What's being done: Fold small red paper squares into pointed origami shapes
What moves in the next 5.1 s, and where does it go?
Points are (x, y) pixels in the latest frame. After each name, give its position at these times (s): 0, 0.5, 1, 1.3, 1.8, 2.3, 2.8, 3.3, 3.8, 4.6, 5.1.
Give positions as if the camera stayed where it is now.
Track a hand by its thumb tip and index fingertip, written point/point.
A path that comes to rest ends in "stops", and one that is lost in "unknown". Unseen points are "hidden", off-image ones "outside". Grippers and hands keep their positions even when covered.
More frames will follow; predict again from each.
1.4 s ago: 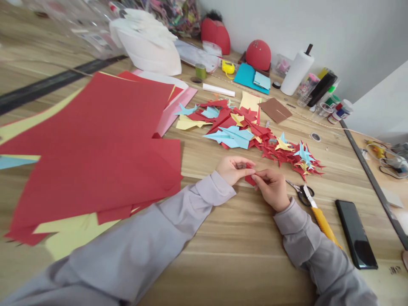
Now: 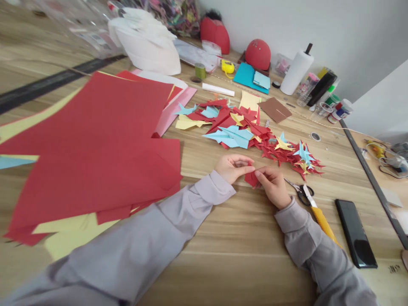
small folded red origami paper: (252, 178) (251, 178) (251, 179) (250, 178) (251, 178) (251, 175) (256, 168) (256, 167) (256, 168) (259, 170) (260, 172)
right hand: (255, 173)/(252, 178) (254, 175)/(250, 178) (254, 176)/(250, 180) (253, 176)/(249, 179) (255, 177)/(252, 180) (258, 176)/(253, 175) (261, 170)/(258, 166) (260, 170)/(260, 169) (260, 169)/(260, 170) (266, 165)/(265, 168) (264, 165)/(263, 170)

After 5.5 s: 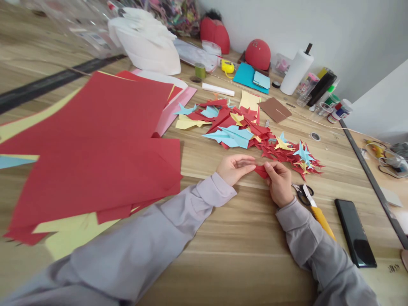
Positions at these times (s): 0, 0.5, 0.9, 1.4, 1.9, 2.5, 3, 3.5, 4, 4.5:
right hand: (266, 164)/(265, 169) (261, 166)/(260, 171) (264, 164)/(262, 170) (257, 171)/(257, 174) (264, 164)/(263, 168) (265, 164)/(265, 163) (263, 166)/(261, 164) (259, 169)/(260, 163) (261, 170)/(259, 169) (260, 170)/(258, 166)

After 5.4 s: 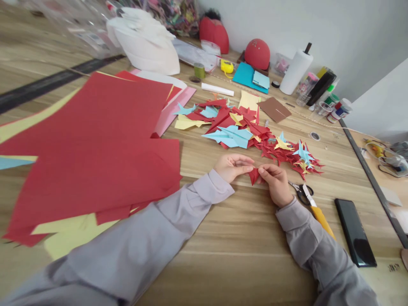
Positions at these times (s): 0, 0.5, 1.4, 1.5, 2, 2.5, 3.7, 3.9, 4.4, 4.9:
left hand: (256, 169)/(253, 163) (258, 172)/(255, 164) (256, 169)/(256, 161) (256, 169)/(255, 161) (256, 168)/(253, 162) (256, 171)/(254, 160) (251, 162)/(248, 164) (251, 163)/(247, 167) (254, 164)/(251, 165) (255, 163)/(255, 165)
right hand: (259, 169)/(257, 173) (257, 170)/(256, 173) (262, 167)/(261, 173) (263, 166)/(263, 173) (262, 167)/(264, 172) (267, 164)/(266, 173) (256, 174)/(258, 163) (256, 173)/(254, 168) (256, 173)/(259, 174) (257, 173)/(257, 169)

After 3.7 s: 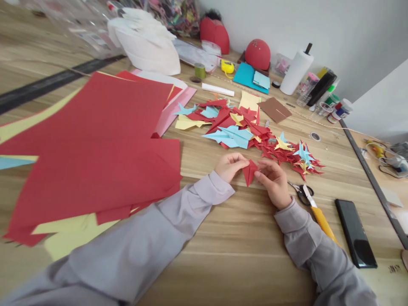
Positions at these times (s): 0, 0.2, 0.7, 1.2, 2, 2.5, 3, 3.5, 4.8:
small folded red origami paper: (250, 172) (249, 172) (251, 173) (251, 171) (248, 172) (249, 175) (250, 174) (255, 172) (259, 174)
left hand: (251, 162)/(248, 165) (252, 164)/(248, 167) (254, 164)/(251, 165) (255, 163)/(255, 165) (254, 163)/(253, 165) (256, 166)/(255, 168) (254, 162)/(254, 165) (256, 163)/(259, 166) (255, 166)/(259, 170)
right hand: (256, 174)/(258, 163) (256, 173)/(254, 168) (256, 173)/(259, 174) (257, 173)/(257, 170) (259, 171)/(256, 180) (257, 173)/(262, 175) (259, 171)/(256, 176) (266, 165)/(261, 172) (265, 167)/(264, 171)

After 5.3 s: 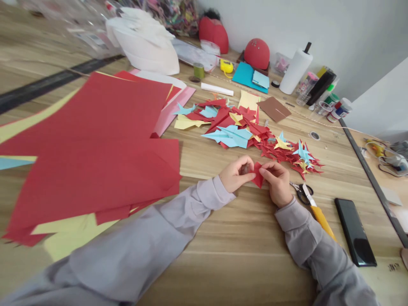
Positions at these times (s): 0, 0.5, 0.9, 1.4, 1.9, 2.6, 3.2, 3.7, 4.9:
small folded red origami paper: (258, 174) (256, 173) (254, 170) (256, 170) (256, 167) (254, 167) stops
left hand: (258, 175)/(252, 172) (252, 172)/(257, 172) (252, 168)/(257, 166) (255, 169)/(257, 163) (258, 175)/(258, 163) (258, 181)/(257, 161) (258, 181)/(257, 161) (257, 182)/(257, 163) (252, 168)/(255, 154)
right hand: (260, 170)/(262, 169) (264, 170)/(261, 170) (263, 172)/(262, 169) (264, 167)/(261, 165) (265, 166)/(262, 162) (262, 167)/(262, 161) (262, 167)/(262, 161) (262, 166)/(262, 163) (256, 175)/(260, 159)

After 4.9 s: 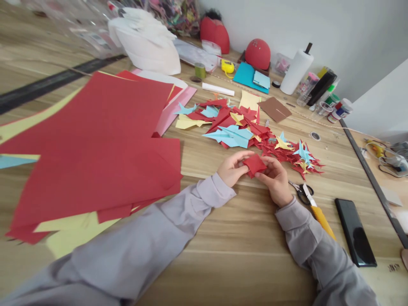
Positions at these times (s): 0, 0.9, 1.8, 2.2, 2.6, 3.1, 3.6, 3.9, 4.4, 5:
small folded red origami paper: (254, 164) (255, 171) (252, 180) (252, 180) (254, 179) (253, 178) (253, 176) (258, 171) (259, 171) (257, 174)
left hand: (253, 168)/(255, 154) (254, 170)/(255, 166) (258, 173)/(260, 171) (258, 169)/(263, 167) (262, 177)/(263, 164) (258, 169)/(263, 167) (254, 160)/(260, 166) (254, 161)/(258, 161) (257, 164)/(258, 166) (256, 170)/(257, 169)
right hand: (256, 174)/(261, 159) (257, 172)/(258, 165) (253, 176)/(253, 176) (253, 176)/(253, 176) (254, 174)/(254, 171) (253, 175)/(254, 174) (253, 172)/(254, 173) (260, 167)/(259, 165) (259, 168)/(259, 167) (258, 170)/(259, 170)

